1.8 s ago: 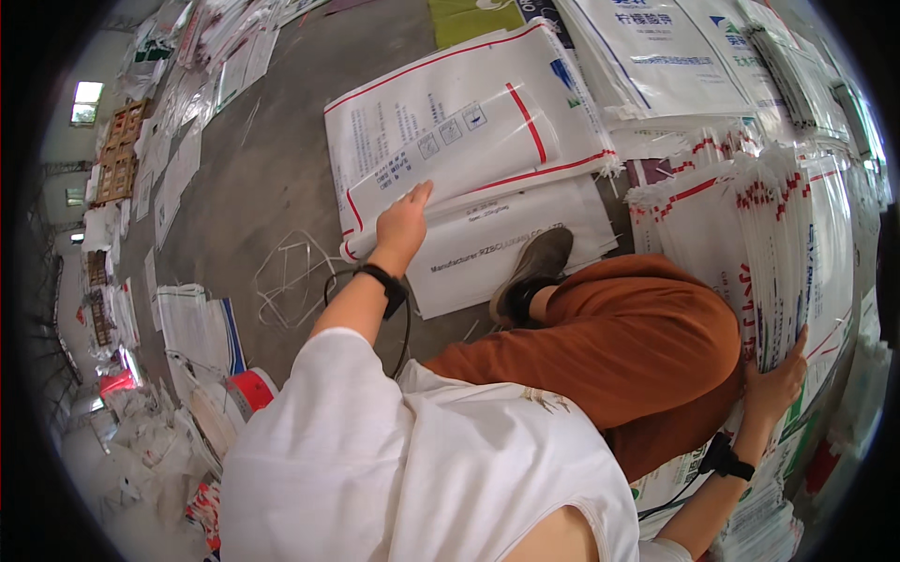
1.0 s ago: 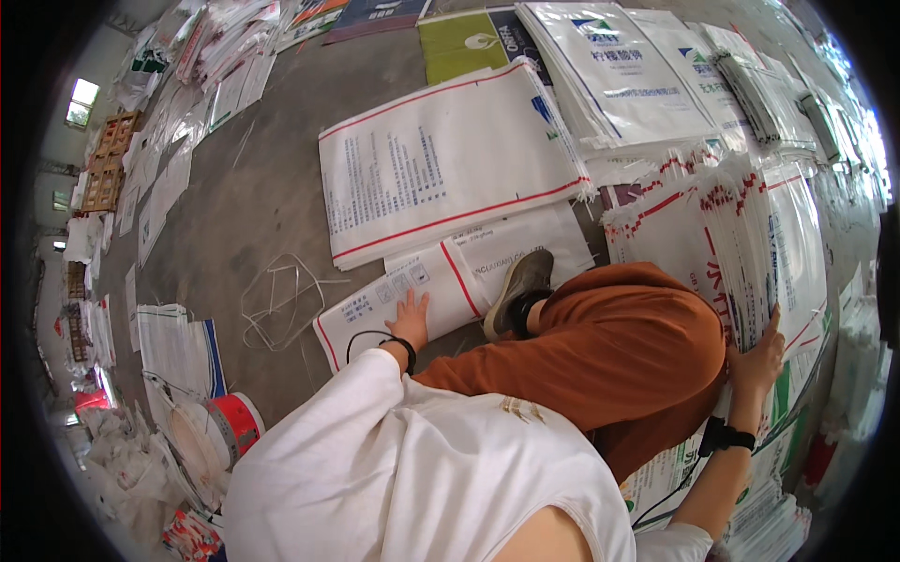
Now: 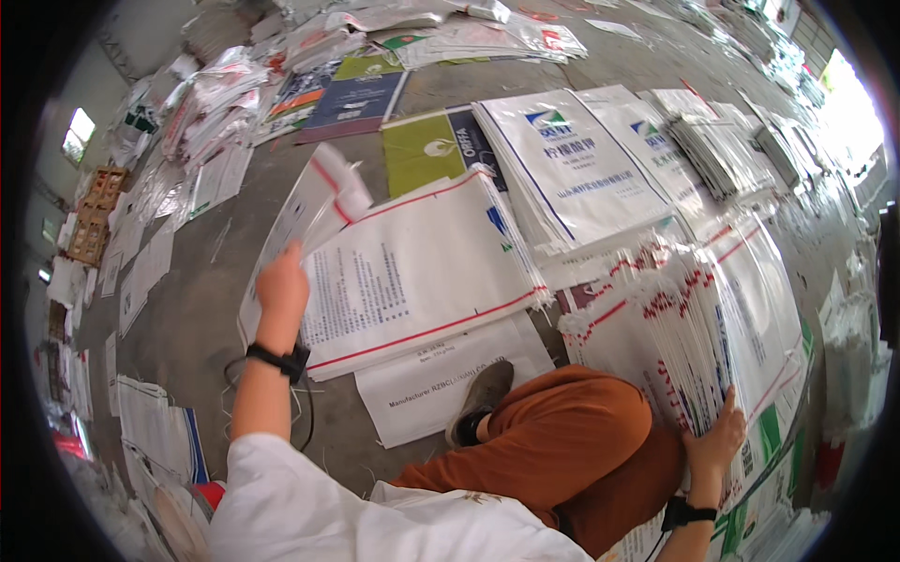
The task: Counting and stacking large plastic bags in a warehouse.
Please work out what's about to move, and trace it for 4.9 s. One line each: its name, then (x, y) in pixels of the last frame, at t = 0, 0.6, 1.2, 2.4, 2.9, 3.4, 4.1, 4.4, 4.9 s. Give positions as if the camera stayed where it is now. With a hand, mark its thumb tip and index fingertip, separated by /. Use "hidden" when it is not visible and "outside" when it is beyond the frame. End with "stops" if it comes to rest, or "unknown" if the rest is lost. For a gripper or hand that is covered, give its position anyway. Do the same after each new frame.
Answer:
folded white plastic bag with red stripes: (298, 228) (377, 180) stops
thick stack of white red-striped bags: (710, 326) (708, 315) (730, 326) (712, 344) (709, 361) (709, 341) (709, 349) stops
left hand: (292, 267)/(296, 250) (502, 256)/(517, 243) (686, 372)/(685, 360) (610, 380)/(604, 381) (628, 390)/(628, 377) (579, 366)/(606, 371) (584, 370)/(603, 375) (633, 396)/(632, 391) (616, 401)/(616, 396)
right hand: (692, 435)/(737, 386) (690, 439)/(734, 389) (714, 411)/(756, 364) (699, 425)/(738, 373) (707, 419)/(743, 368) (708, 418)/(745, 368) (705, 422)/(743, 373) (682, 426)/(728, 377) (677, 422)/(719, 371)

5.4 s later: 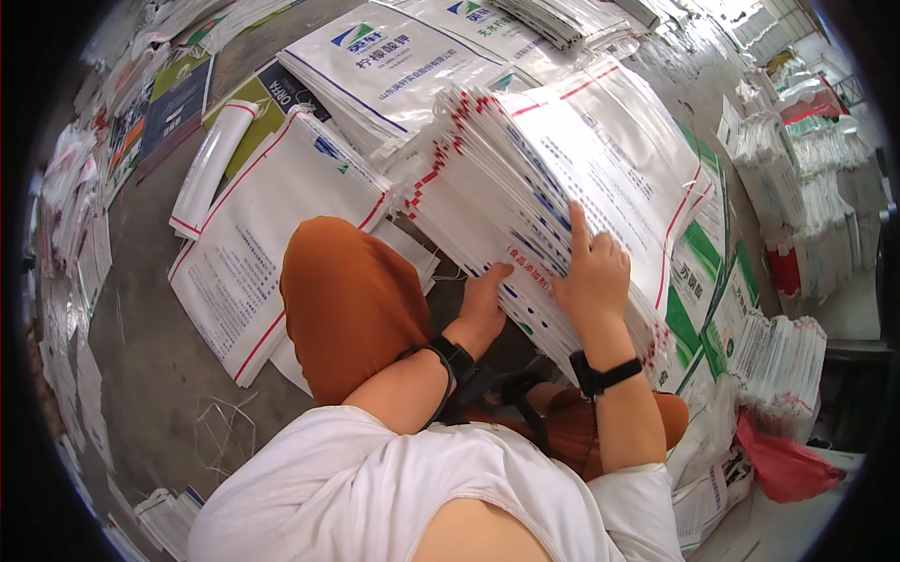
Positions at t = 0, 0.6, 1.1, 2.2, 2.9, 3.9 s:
thick stack of white red-striped bags: (562, 197) (561, 217) (557, 214) (547, 213) (538, 212) (558, 210)
right hand: (564, 275)/(579, 206) (562, 316)/(580, 244) (549, 303)/(566, 227) (552, 317)/(592, 231) (555, 309)/(598, 225) (534, 316)/(562, 247)

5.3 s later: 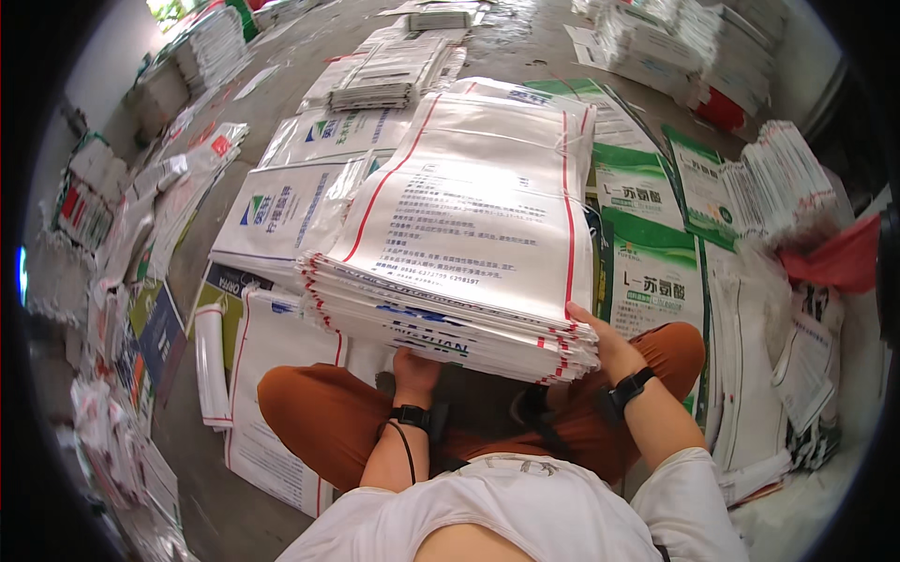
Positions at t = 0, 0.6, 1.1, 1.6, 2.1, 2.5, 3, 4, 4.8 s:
thick stack of white red-striped bags: (471, 239) (483, 230) (473, 217) (482, 217) (496, 242) (495, 241) (498, 225) (524, 220) (483, 243)
left hand: (410, 338)/(420, 319) (337, 321)/(347, 298) (267, 271)/(292, 256) (303, 312)/(303, 302) (304, 278)/(324, 274) (331, 292)/(347, 279) (319, 293)/(328, 269) (327, 235)/(359, 241) (332, 283)/(365, 287)
right hand: (573, 304)/(561, 304) (563, 305)/(549, 305) (613, 270)/(592, 255) (616, 277)/(600, 264) (629, 302)/(610, 313) (613, 305)/(598, 304) (615, 311)/(613, 300) (644, 275)/(629, 275) (663, 282)/(640, 281)

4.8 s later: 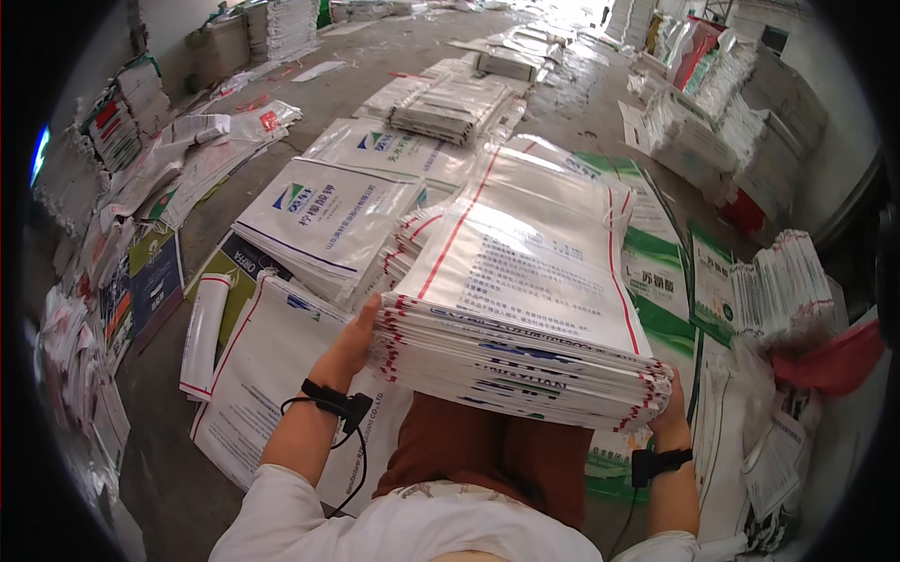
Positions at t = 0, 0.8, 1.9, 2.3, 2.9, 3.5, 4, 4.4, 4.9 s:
thick stack of white red-striped bags: (527, 295) (511, 310) (470, 299) (470, 298) (473, 299) (479, 300) (484, 300) stops
left hand: (375, 295)/(400, 307) (359, 313)/(388, 311) (393, 329)/(382, 305) (392, 335)/(372, 302) (411, 350)/(414, 330) (448, 352)/(446, 337) (451, 356)/(446, 339) (449, 361)/(443, 342) (447, 368)/(443, 352)
right hand: (670, 361)/(651, 357) (673, 389)/(652, 379) (508, 362)/(503, 306) (512, 331)/(512, 310) (518, 326)/(498, 284) (526, 344)/(517, 306) (502, 351)/(500, 325) (501, 348)/(483, 307) (518, 347)/(514, 326)

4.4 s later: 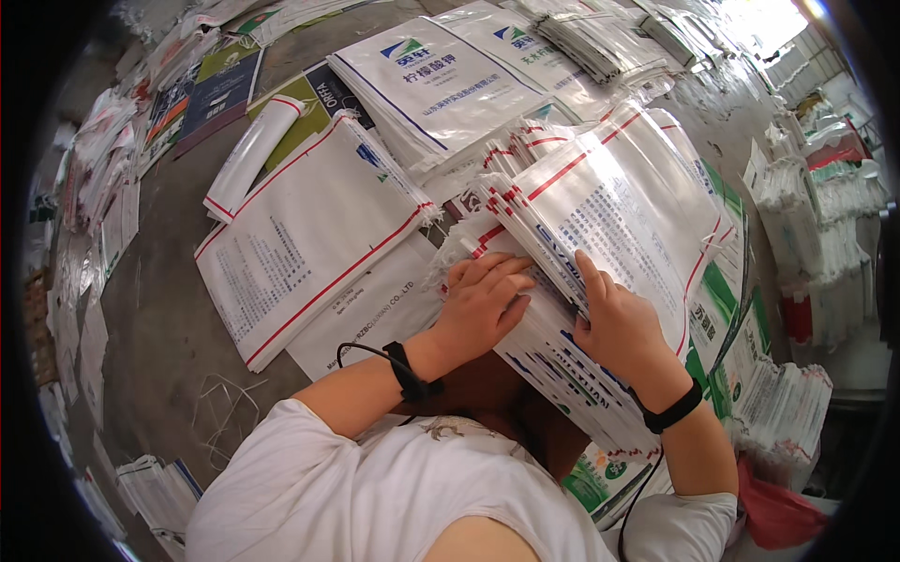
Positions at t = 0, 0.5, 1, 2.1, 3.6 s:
left hand: (523, 301)/(530, 279) (516, 307)/(523, 290) (568, 269)/(543, 258) (568, 259)/(572, 271) (532, 312)/(538, 276)
right hand: (580, 317)/(586, 265) (594, 324)/(601, 300) (629, 297)/(639, 274) (605, 326)/(620, 293) (588, 328)/(605, 293)

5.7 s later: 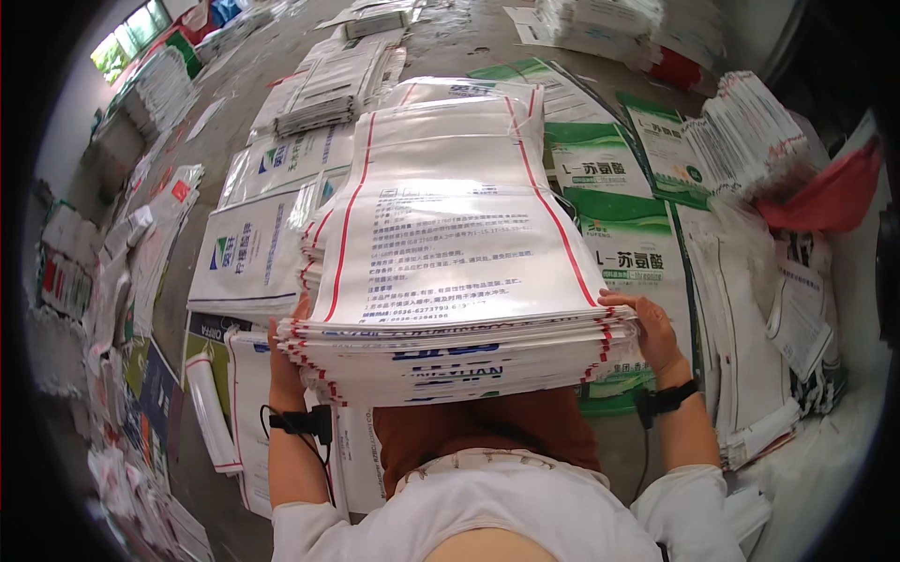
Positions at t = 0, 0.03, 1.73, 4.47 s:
thick stack of white red-striped bags: (453, 253) (455, 251) (460, 254) (402, 309)
left hand: (269, 318)/(310, 299) (272, 319)/(312, 301) (285, 339)/(310, 320) (401, 429)/(401, 411)
right hand: (638, 296)/(605, 304) (641, 298)/(606, 304) (605, 341)/(607, 304) (540, 386)/(525, 359)

